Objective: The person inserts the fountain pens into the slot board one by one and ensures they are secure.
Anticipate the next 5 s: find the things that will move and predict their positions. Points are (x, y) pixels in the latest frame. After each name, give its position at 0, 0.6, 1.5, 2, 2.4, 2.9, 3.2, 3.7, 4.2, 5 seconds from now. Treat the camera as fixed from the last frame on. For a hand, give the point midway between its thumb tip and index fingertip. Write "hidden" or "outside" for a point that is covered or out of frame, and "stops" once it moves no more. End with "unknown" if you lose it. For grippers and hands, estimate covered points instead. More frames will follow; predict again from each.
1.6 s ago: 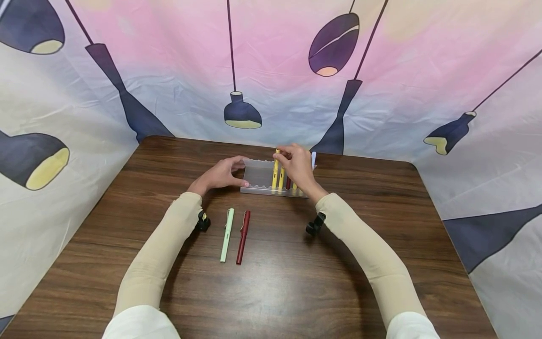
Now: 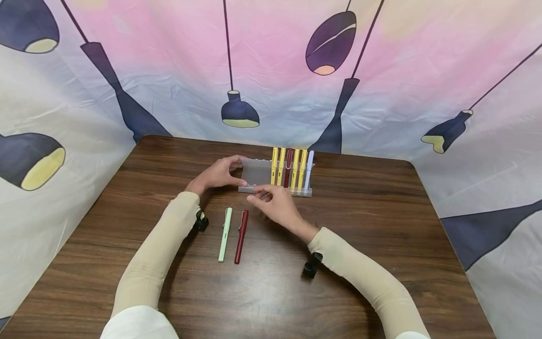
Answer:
right hand: (243, 196) (235, 212) (231, 216) (232, 217) (233, 216) (234, 217) (235, 216) (235, 216) (234, 214) (235, 206)

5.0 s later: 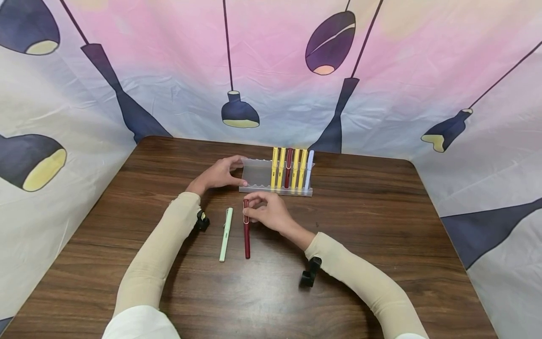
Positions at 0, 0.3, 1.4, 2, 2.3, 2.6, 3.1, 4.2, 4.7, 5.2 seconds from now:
dark red fountain pen: (246, 229) (248, 222) (261, 185) (265, 165) (268, 161) (268, 163) stops
right hand: (236, 206) (238, 200) (254, 164) (259, 146) (261, 143) (262, 145) (261, 150) stops

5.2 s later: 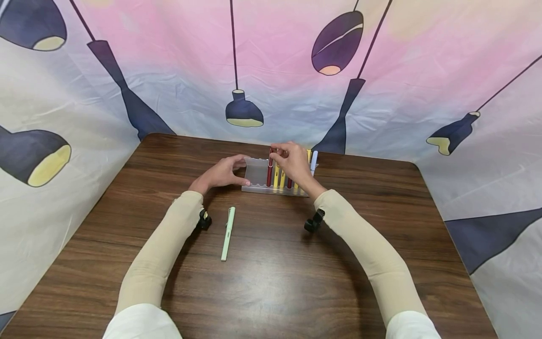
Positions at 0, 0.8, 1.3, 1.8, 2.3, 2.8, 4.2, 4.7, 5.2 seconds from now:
right hand: (263, 150) (252, 169) (234, 190) (224, 206) (221, 211) (220, 211) (221, 213) (221, 212) (215, 213)

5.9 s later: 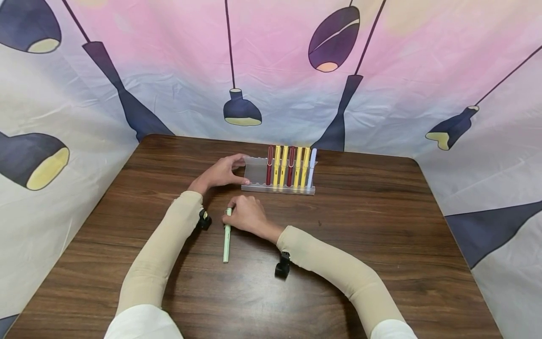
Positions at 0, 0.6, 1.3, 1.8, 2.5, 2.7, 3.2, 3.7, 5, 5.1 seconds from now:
mint green fountain pen: (227, 235) (231, 235) (232, 233) (232, 231) (240, 215) (243, 209) (251, 188) (257, 170) (263, 162) (263, 163)
right hand: (218, 215) (221, 214) (220, 212) (221, 209) (231, 191) (235, 184) (243, 166) (251, 147) (255, 143) (255, 144)

